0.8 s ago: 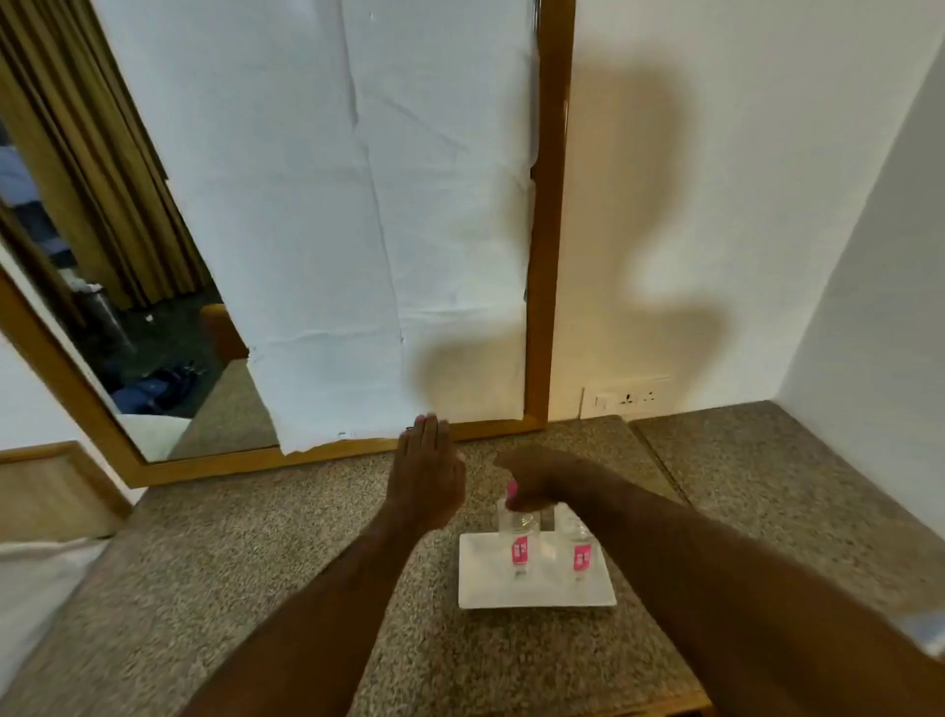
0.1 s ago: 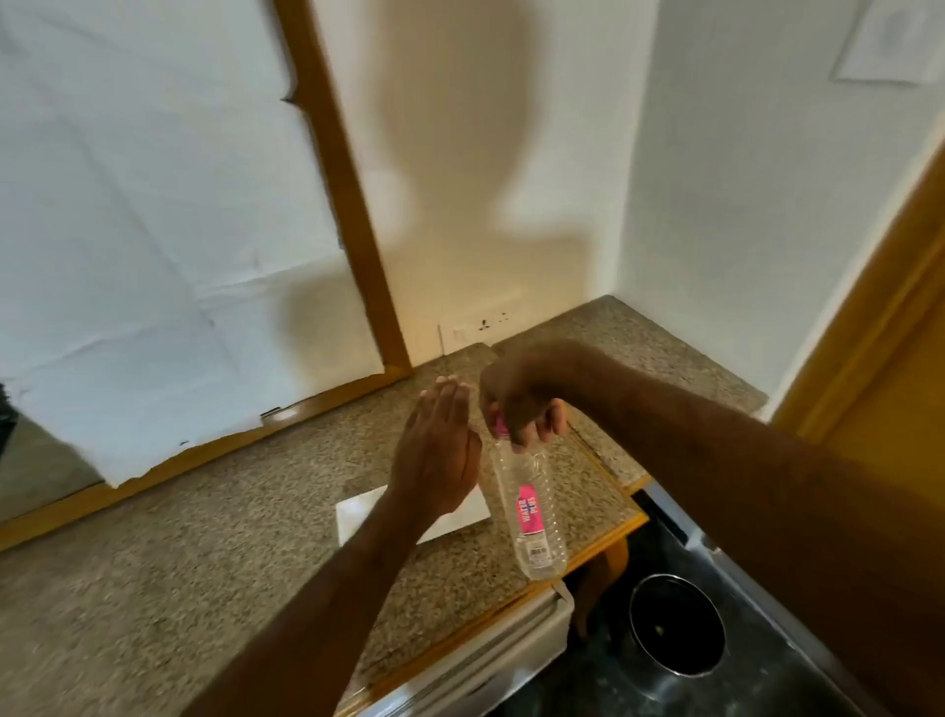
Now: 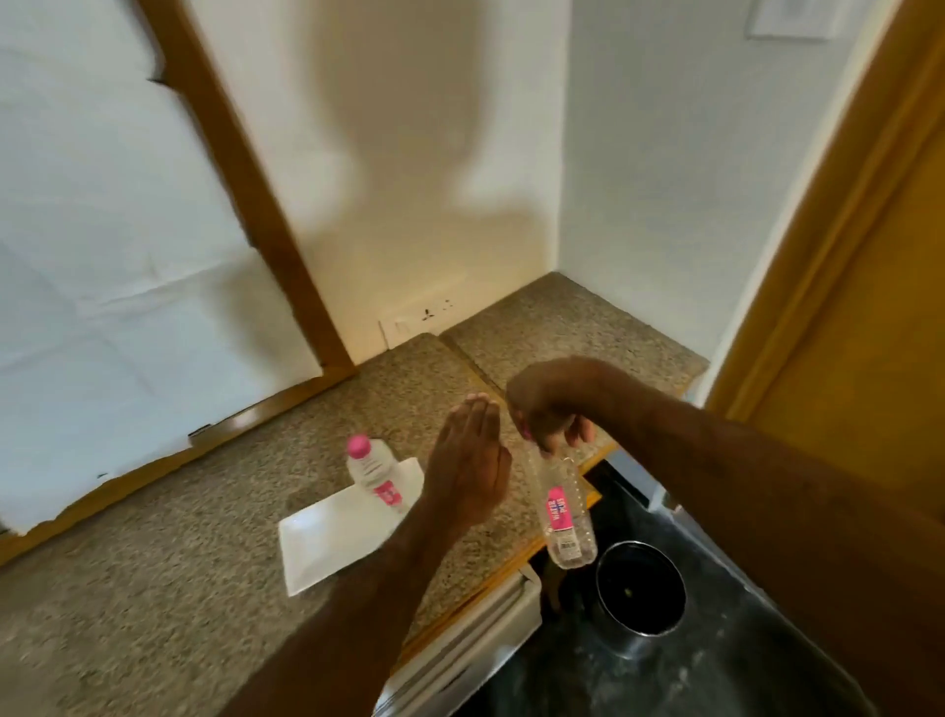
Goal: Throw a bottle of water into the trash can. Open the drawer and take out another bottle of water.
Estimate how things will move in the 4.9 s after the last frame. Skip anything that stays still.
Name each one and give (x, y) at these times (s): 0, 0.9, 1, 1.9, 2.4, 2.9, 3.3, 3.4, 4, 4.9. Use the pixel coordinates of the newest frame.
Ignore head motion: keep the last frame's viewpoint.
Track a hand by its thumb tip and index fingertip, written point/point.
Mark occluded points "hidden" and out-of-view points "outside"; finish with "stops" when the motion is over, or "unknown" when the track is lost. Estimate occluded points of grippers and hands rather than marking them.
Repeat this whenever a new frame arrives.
clear water bottle with pink cap: (560, 506) (624, 575) (618, 585) hidden hidden hidden hidden hidden hidden hidden
white mini fridge door: (472, 650) (472, 650) (472, 650) (464, 649) (471, 689) outside (617, 695) (627, 671) (641, 674) (641, 674)
clear water bottle with pink cap: hidden hidden hidden hidden hidden (520, 633) (520, 633) (520, 633) (521, 641) (522, 656)
clear water bottle with pink cap: hidden hidden hidden hidden hidden (592, 686) (592, 686) (592, 686) (600, 674) (614, 652)
left hand: (498, 443)/(494, 406) (607, 480)/(588, 488) (604, 486)/(588, 480) outside/(387, 704) outside outside (547, 714)/(544, 677) (555, 702)/(557, 665) (557, 667)/(565, 651) (549, 680)/(540, 662)
right hand: (553, 455)/(549, 438) (638, 584)/(637, 572) (636, 601)/(631, 587) outside/(443, 670) outside/(459, 700) outside outside/(641, 702) outside/(651, 685) (573, 698)/(581, 656) (643, 674)/(632, 653)

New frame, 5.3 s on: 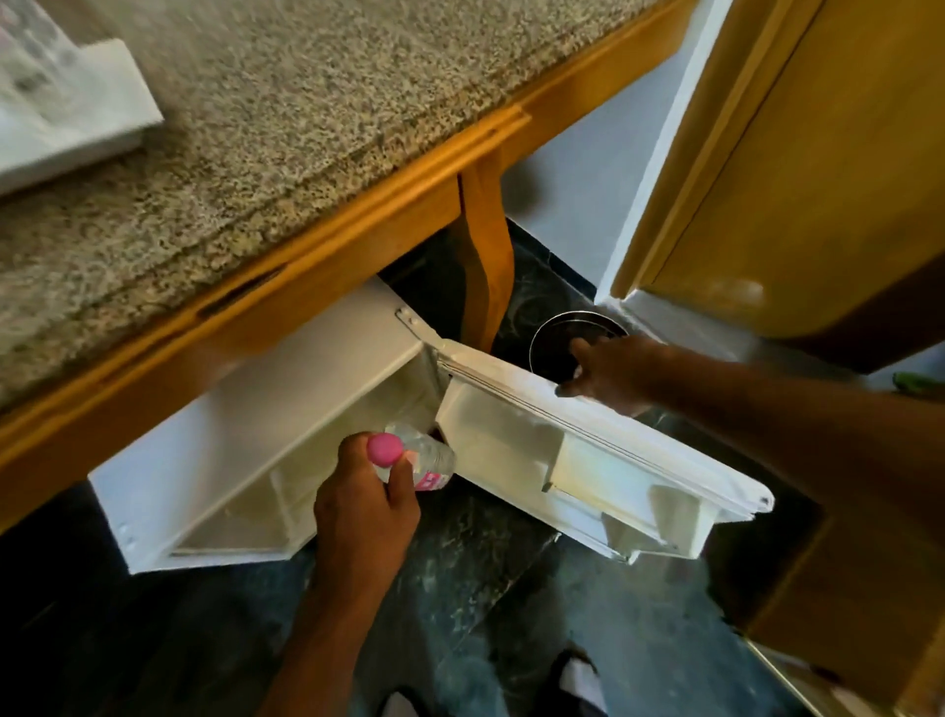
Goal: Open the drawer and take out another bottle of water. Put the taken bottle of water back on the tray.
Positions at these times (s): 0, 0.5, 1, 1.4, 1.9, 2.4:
white mini fridge door: (591, 458) (510, 524) (360, 487) (317, 474) hidden hidden
clear water bottle with pink cap: (415, 460) (358, 502) (287, 496) (291, 473) (138, 417) outside
clear water bottle with pink cap: (549, 436) (555, 485) (391, 504) (365, 489) hidden hidden
left hand: (407, 465)/(388, 455) (300, 523)/(273, 508) (155, 526)/(123, 512) (159, 514)/(129, 493) unknown
right hand: (611, 399)/(550, 386) (537, 485)/(506, 462) (360, 492)/(360, 474) (342, 471)/(345, 454) unknown

